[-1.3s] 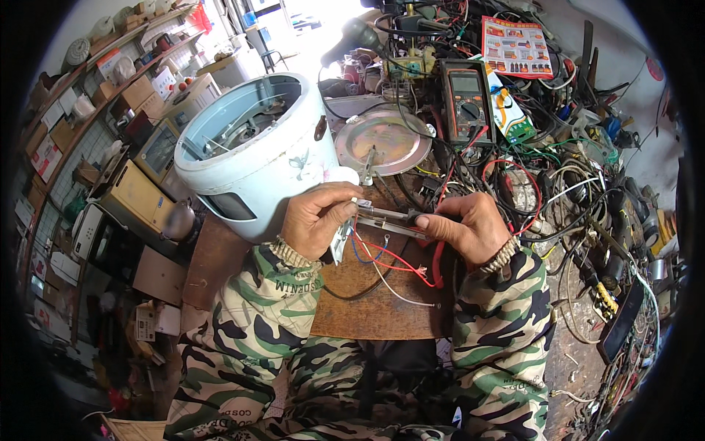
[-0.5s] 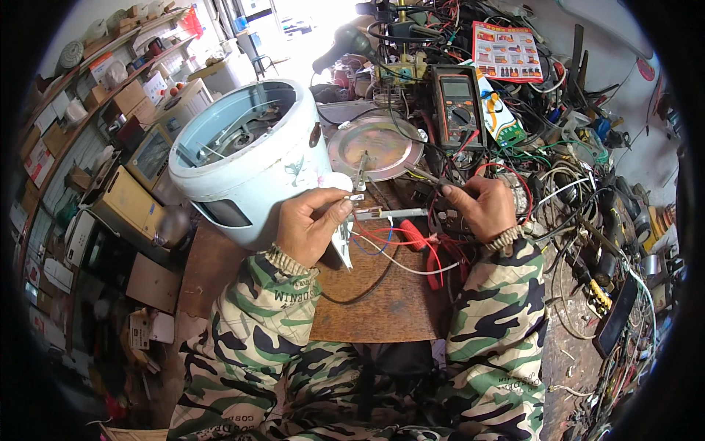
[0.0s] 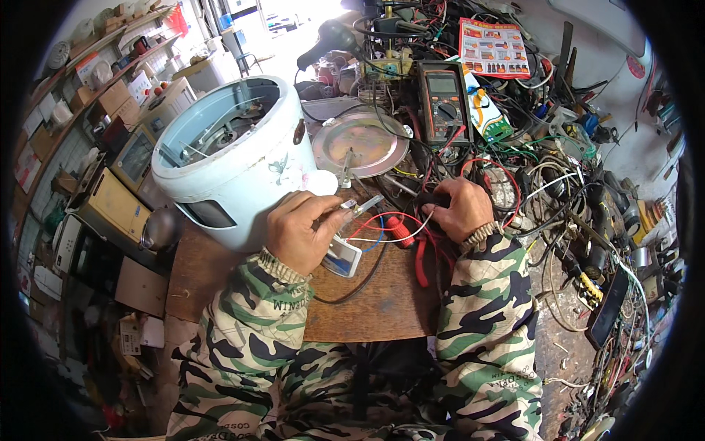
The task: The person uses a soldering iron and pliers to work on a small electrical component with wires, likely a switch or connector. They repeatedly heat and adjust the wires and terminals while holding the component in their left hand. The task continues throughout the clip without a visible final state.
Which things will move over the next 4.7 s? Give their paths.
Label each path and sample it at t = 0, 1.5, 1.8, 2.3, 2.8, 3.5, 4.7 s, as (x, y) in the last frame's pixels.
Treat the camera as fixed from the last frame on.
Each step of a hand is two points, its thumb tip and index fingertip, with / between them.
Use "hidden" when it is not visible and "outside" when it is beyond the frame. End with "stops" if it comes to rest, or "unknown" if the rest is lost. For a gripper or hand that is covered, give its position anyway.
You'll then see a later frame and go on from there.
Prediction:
white switch panel assembly with metal lever and wires: (346, 234) (358, 242) (354, 242) (354, 241) (346, 240) (342, 226) (343, 228)
left hand: (343, 214)/(335, 200) (343, 245)/(339, 229) (341, 244)/(337, 229) (342, 246)/(337, 231) (330, 224)/(328, 215) (329, 230)/(324, 216) (329, 236)/(327, 211)
right hand: (429, 205)/(439, 194) (396, 220)/(409, 204) (380, 247)/(388, 232) (380, 246)/(386, 234) (367, 252)/(373, 240) (357, 267)/(356, 253) (354, 281)/(355, 271)

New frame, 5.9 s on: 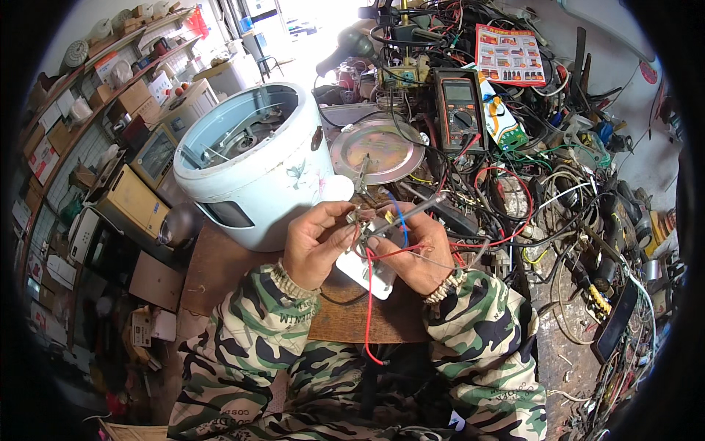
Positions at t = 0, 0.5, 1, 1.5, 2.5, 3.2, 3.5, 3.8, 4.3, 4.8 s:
white switch panel assembly with metal lever and wires: (369, 243) (372, 247) (372, 250) stops
left hand: (353, 230)/(355, 207) (359, 240)/(356, 212) (358, 240)/(353, 215) (351, 236)/(357, 224) (355, 235)/(360, 224) (353, 236)/(358, 226) (356, 238)/(360, 232) (354, 239)/(359, 233) (356, 239)/(361, 231) (356, 238)/(361, 228)
right hand: (374, 247)/(375, 216) (373, 251)/(372, 224) (373, 253)/(371, 230) (373, 256)/(368, 243) (374, 257)/(372, 249) (375, 257)/(370, 247) stops

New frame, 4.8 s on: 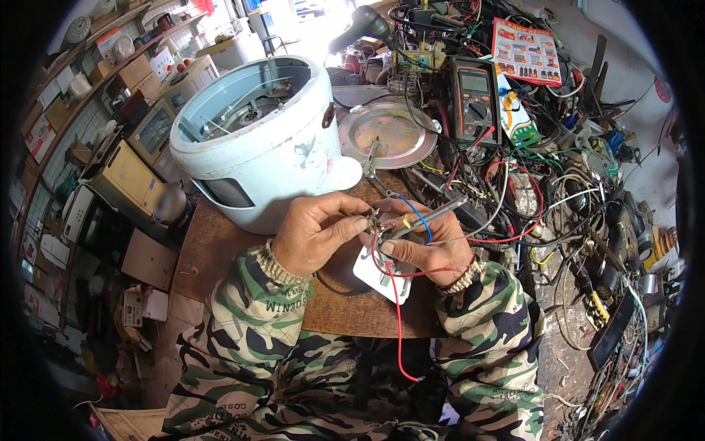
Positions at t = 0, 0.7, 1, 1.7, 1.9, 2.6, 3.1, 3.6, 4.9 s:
white switch panel assembly with metal lever and wires: (382, 244) (386, 243) (388, 243) (371, 222) (364, 221) (355, 232) (360, 237) stops
black-handled tool with metal shaft: (459, 208) (459, 208) (459, 208) (467, 196) (460, 202) (454, 208) (438, 220) (433, 220) (428, 219)
left hand: (365, 225)/(370, 214) (376, 234)/(383, 216) (379, 236)/(385, 218) (354, 217)/(358, 197) (353, 216)/(352, 198) (351, 226)/(352, 208) (360, 233)/(359, 211) stops
right hand: (383, 246)/(376, 235) (387, 247)/(385, 220) (387, 245)/(391, 231) (465, 202)/(475, 194) (458, 214)/(467, 205) (472, 225)/(473, 202) (458, 236)/(459, 213) (455, 238)/(455, 212) (452, 235)/(456, 210)

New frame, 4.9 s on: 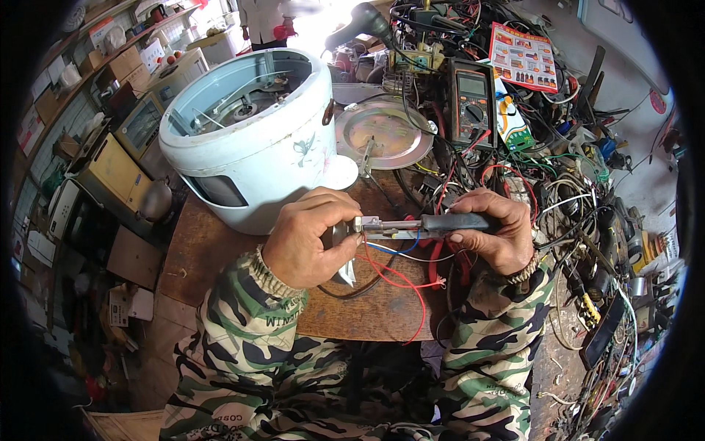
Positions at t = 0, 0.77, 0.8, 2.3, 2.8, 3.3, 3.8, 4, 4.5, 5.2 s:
white switch panel assembly with metal lever and wires: (355, 241) (371, 240) (368, 241) (385, 224) (364, 231) (355, 230) (349, 230) stops
black-handled tool with metal shaft: (431, 223) (441, 233) (440, 230) (453, 218) (432, 224) (426, 227) (424, 221) stops
left hand: (354, 237)/(356, 215) (364, 234)/(368, 213) (362, 233)/(366, 213) (373, 226)/(374, 210) (360, 232)/(365, 212) (351, 228)/(359, 207) (346, 225)/(354, 203) stops
right hand: (452, 238)/(456, 214) (450, 248)/(455, 223) (450, 244)/(455, 221) (464, 227)/(474, 213) (444, 234)/(451, 211) (437, 237)/(451, 224) (446, 217)/(451, 216) (443, 224)/(448, 222) (447, 218)/(451, 217) (445, 216)/(450, 216)

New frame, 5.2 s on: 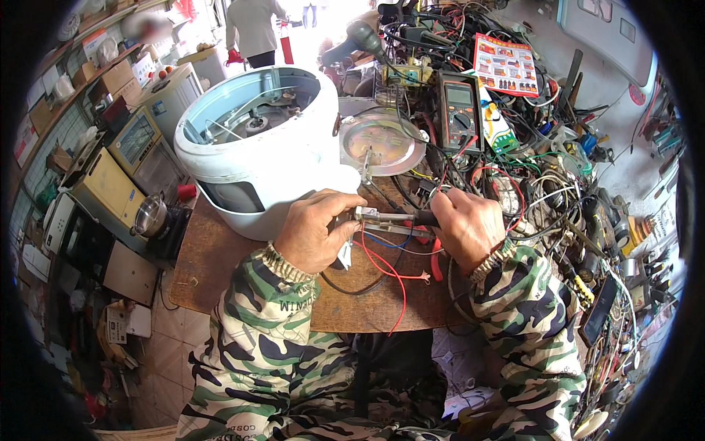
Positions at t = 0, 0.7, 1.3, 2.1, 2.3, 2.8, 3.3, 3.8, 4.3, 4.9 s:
black-handled tool with metal shaft: (421, 218) (413, 216) (420, 210) (418, 213) (418, 211) (439, 198) (447, 207) stops
left hand: (353, 226)/(360, 202) (346, 223)/(352, 200) (353, 220)/(356, 197) (352, 218)/(355, 196) (353, 219)/(356, 195) (348, 214)/(350, 196) (354, 216)/(355, 193) (357, 219)/(356, 198) (358, 224)/(347, 208) (361, 223)/(350, 208)
right hand: (441, 213)/(446, 213) (428, 226)/(438, 209) (438, 211)/(440, 205) (438, 211)/(439, 206) (438, 209)/(440, 204) (453, 205)/(460, 196) (437, 192)/(435, 194) (424, 204)/(415, 199) (502, 150)/(497, 147) (507, 160)/(505, 161)

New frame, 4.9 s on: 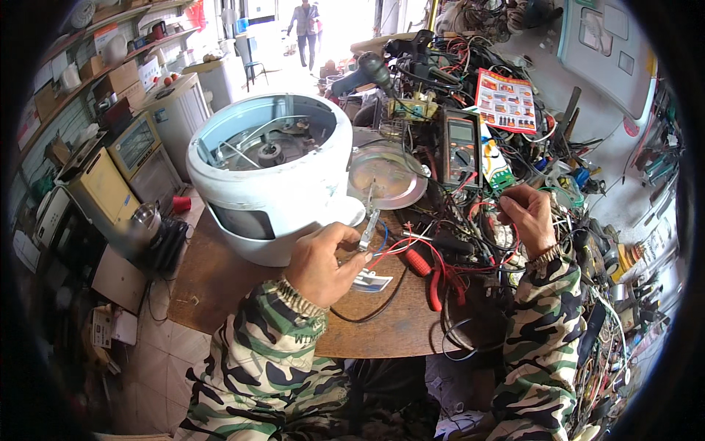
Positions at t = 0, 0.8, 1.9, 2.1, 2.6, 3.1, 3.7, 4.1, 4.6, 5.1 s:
white switch panel assembly with metal lever and wires: (367, 259) (360, 258) (360, 258) (356, 258) (348, 246) (323, 234) (333, 244) (340, 252) (348, 249) (380, 253)
left hand: (363, 255)/(353, 240) (353, 257)/(345, 242) (352, 258)/(346, 242) (351, 254)/(344, 239) (340, 236)/(331, 225) (307, 228)/(294, 209) (319, 238)/(308, 220) (338, 246)/(320, 227) (347, 240)/(328, 223) (370, 226)/(358, 217)
right hand: (501, 197)/(499, 196) (481, 166)/(482, 165) (503, 153)/(505, 141) (526, 214)/(526, 203) (494, 328)/(503, 319) (520, 268)/(524, 258) (532, 230)/(533, 227) (391, 197)/(385, 190) (419, 211)/(417, 204) (616, 231)/(618, 220)

